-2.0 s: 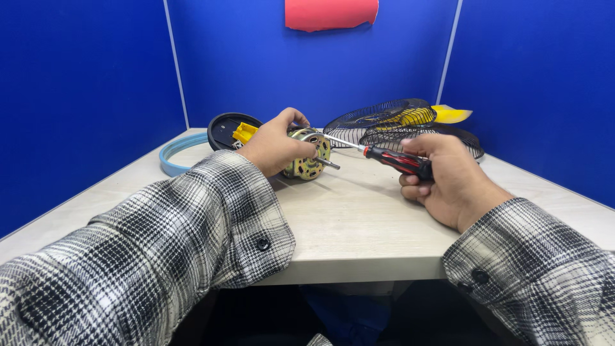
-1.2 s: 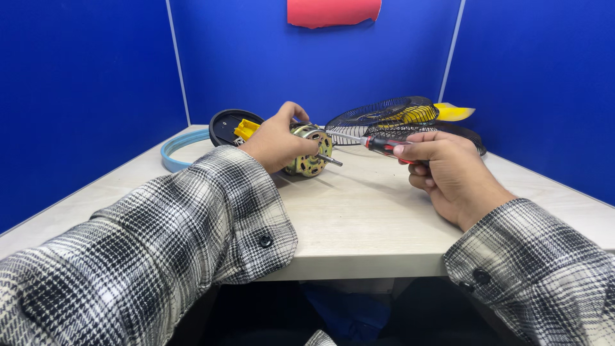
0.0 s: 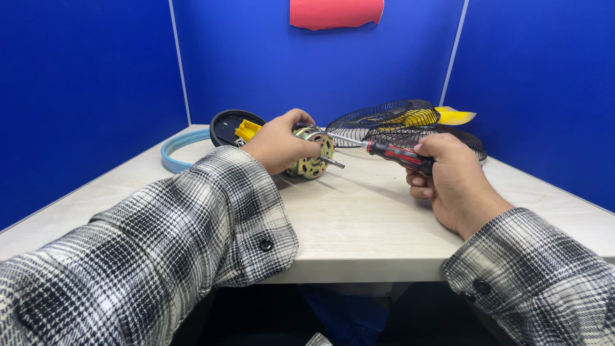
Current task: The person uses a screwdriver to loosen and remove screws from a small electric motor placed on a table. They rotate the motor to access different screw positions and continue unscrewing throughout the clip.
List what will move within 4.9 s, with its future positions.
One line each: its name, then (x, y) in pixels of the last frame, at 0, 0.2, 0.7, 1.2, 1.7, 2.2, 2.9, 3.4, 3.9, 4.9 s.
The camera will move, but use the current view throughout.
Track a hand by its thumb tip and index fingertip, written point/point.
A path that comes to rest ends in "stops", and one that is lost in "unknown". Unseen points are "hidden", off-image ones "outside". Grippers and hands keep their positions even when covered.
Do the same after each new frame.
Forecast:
small metal electric motor: (310, 153) (312, 152) (311, 151) (312, 150) (312, 151) (314, 155) (325, 156) stops
red and black screwdriver: (381, 149) (382, 148) (381, 148) (383, 153) (380, 153) (382, 174) (377, 175) stops
long silver screw: (321, 132) (323, 131) (322, 130) (324, 130) (323, 131) (330, 132) (339, 133) stops
left hand: (318, 150)/(310, 127) (317, 153)/(306, 122) (316, 150)/(306, 120) (316, 149)/(305, 122) (318, 150)/(312, 127) (322, 153)/(319, 128) (331, 160)/(337, 135) (334, 157)/(338, 134) (334, 156)/(339, 125) (334, 158)/(338, 134)
right hand: (417, 145)/(418, 146) (404, 159)/(408, 142) (402, 151)/(410, 142) (417, 138)/(405, 149) (402, 155)/(404, 150) (385, 187)/(395, 179) (344, 133)/(349, 144) stops

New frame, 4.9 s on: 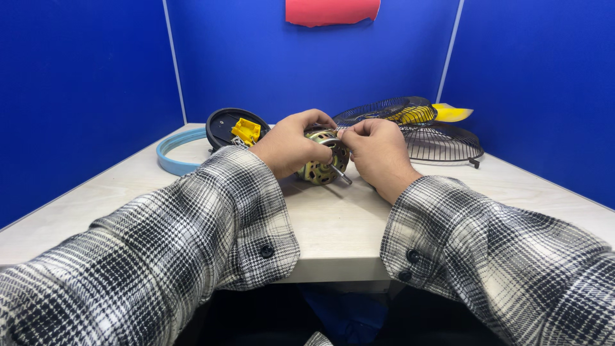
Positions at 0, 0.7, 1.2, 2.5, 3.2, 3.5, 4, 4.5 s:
long silver screw: (337, 133) (338, 133) (338, 133) (347, 135) (354, 143) (349, 129) hidden hidden
left hand: (328, 157)/(332, 133) (327, 156)/(327, 130) (327, 156)/(329, 136) (328, 162)/(347, 137) (332, 156)/(338, 131) (329, 141)/(321, 102) (342, 130)/(345, 121) (338, 133)/(343, 132)

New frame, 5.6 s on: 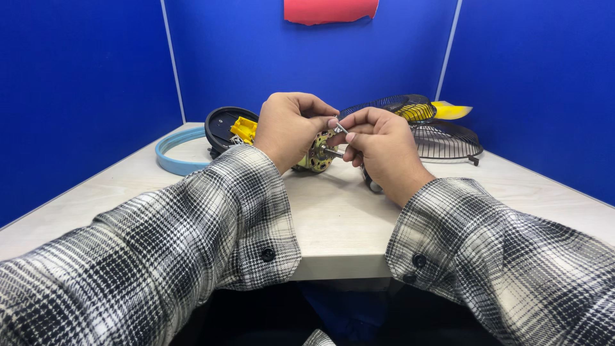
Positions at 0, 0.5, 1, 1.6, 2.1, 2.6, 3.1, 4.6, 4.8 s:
long silver screw: (342, 128) (347, 126) (345, 128) (345, 126) (347, 120) (348, 122) (345, 117) (344, 118) (349, 115)
left hand: (334, 119)/(336, 116) (342, 126)/(340, 123) (341, 127)/(340, 126) (339, 114)/(340, 118) (343, 116)/(342, 117) (339, 119)/(338, 122) (341, 114)/(341, 113) (339, 118)/(342, 112) (340, 116)/(339, 104)
right hand: (350, 134)/(342, 127) (353, 128)/(343, 129) (348, 129)/(344, 129) (341, 131)/(347, 126) (349, 128)/(345, 131) (357, 126)/(359, 128) (352, 120)/(347, 129) (355, 115)/(346, 137) (359, 113)/(351, 133)

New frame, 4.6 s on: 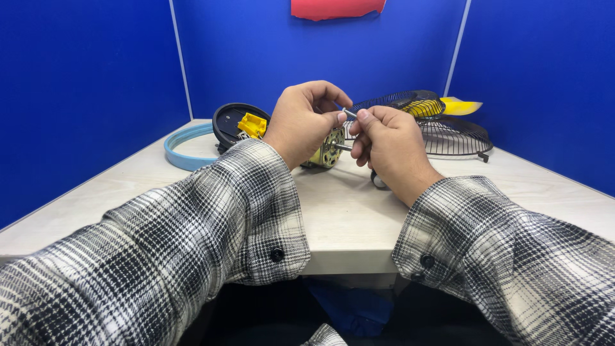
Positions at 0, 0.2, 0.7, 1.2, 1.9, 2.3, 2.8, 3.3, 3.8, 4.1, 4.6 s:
small metal electric motor: (319, 144) (319, 144) (319, 144) (319, 144) (319, 144) (319, 144) (319, 144) (319, 144) (319, 144) (317, 142) (324, 127)
red and black screwdriver: (376, 174) (376, 174) (376, 174) (376, 174) (376, 174) (376, 174) (376, 174) (376, 174) (375, 160) (375, 127) (381, 131)
left hand: (346, 114)/(349, 107) (347, 112)/(346, 99) (352, 108)/(353, 98) (348, 114)/(349, 98) (350, 120)/(350, 90) (348, 126)/(348, 94) (355, 110)/(354, 116) (236, 118)/(229, 120) (306, 122)/(293, 107) (323, 163)/(294, 110) (328, 151)/(315, 79)
right hand: (362, 110)/(353, 133) (367, 108)/(358, 129) (368, 108)/(360, 129) (367, 109)/(360, 130) (366, 110)/(360, 129) (369, 107)/(360, 129) (364, 107)/(357, 128) (373, 127)/(371, 140) (373, 162)/(383, 154) (375, 128)/(386, 119) (378, 129)/(381, 134)

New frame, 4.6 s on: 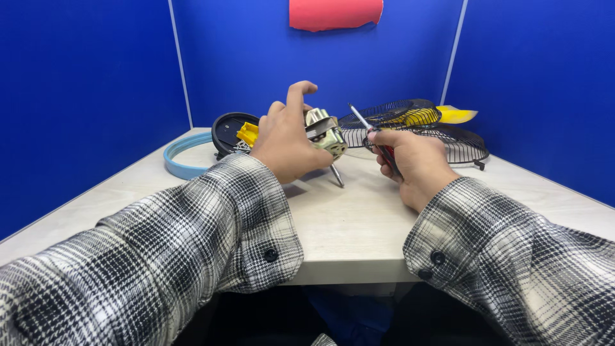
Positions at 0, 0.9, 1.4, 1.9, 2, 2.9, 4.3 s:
small metal electric motor: (320, 137) (330, 157) (324, 152) (316, 153) stops
red and black screwdriver: (377, 139) (374, 112) (388, 123) (383, 155) stops
left hand: (326, 159)/(313, 90) (328, 135)/(329, 101) (338, 168)/(307, 128) (332, 155)/(293, 126) (334, 146)/(296, 114) (334, 144)/(327, 129) (326, 144)/(322, 132)
right hand: (374, 137)/(378, 143) (340, 160)/(350, 133) (374, 137)/(379, 150) (390, 146)/(371, 160) (388, 150)/(373, 161) (392, 150)/(384, 154) (388, 151)/(382, 157)

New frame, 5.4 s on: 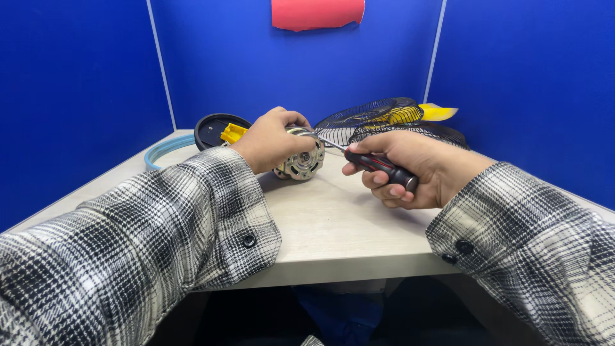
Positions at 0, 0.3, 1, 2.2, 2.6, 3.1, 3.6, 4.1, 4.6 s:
red and black screwdriver: (361, 159) (366, 159) (359, 150) (352, 137) (361, 133) (365, 140) (369, 132) (368, 141) (370, 141)
right hand: (359, 149)/(354, 173) (359, 156)/(358, 174) (363, 165)/(362, 161) (347, 149)/(349, 115) (371, 139)/(372, 126) (382, 139)/(386, 127) (397, 118)/(415, 111) (398, 130)/(401, 149) (395, 124)/(395, 143)

